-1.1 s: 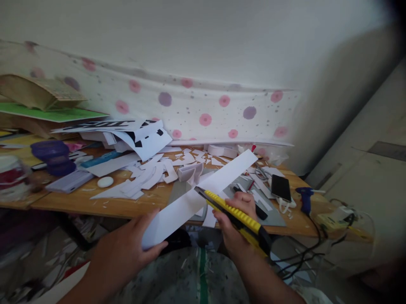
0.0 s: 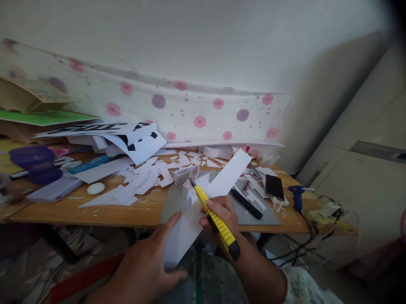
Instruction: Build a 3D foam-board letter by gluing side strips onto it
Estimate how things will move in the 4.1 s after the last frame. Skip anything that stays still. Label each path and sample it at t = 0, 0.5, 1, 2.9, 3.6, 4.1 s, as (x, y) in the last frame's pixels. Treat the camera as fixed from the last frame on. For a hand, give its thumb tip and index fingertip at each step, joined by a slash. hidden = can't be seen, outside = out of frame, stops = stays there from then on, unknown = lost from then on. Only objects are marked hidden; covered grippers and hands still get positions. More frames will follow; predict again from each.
long white foam-board strip: (193, 221) (190, 208) (190, 202) (102, 77) (188, 138) (199, 144)
yellow and black utility knife: (216, 220) (220, 225) (232, 246) (227, 195) (228, 193) (213, 228)
short white foam-board strip: hidden hidden hidden (244, 182) (241, 182) (212, 194)
left hand: (173, 267)/(177, 217) (168, 242)/(172, 207) (163, 240)/(167, 206) (169, 122)/(185, 121) (219, 148)/(225, 139) (201, 189)/(206, 189)
right hand: (202, 221)/(207, 203) (211, 225)/(213, 211) (222, 248)/(221, 230) (225, 193)/(215, 185) (221, 197)/(217, 183) (202, 224)/(192, 216)

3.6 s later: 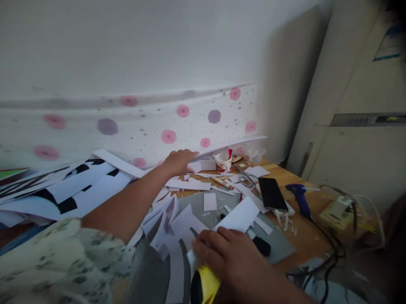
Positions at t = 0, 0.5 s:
long white foam-board strip: (145, 173) (150, 188)
yellow and black utility knife: (206, 285) outside
short white foam-board strip: (230, 226) (186, 279)
left hand: (194, 171)/(198, 155) (160, 284)/(178, 258)
right hand: (203, 270)/(193, 245) outside

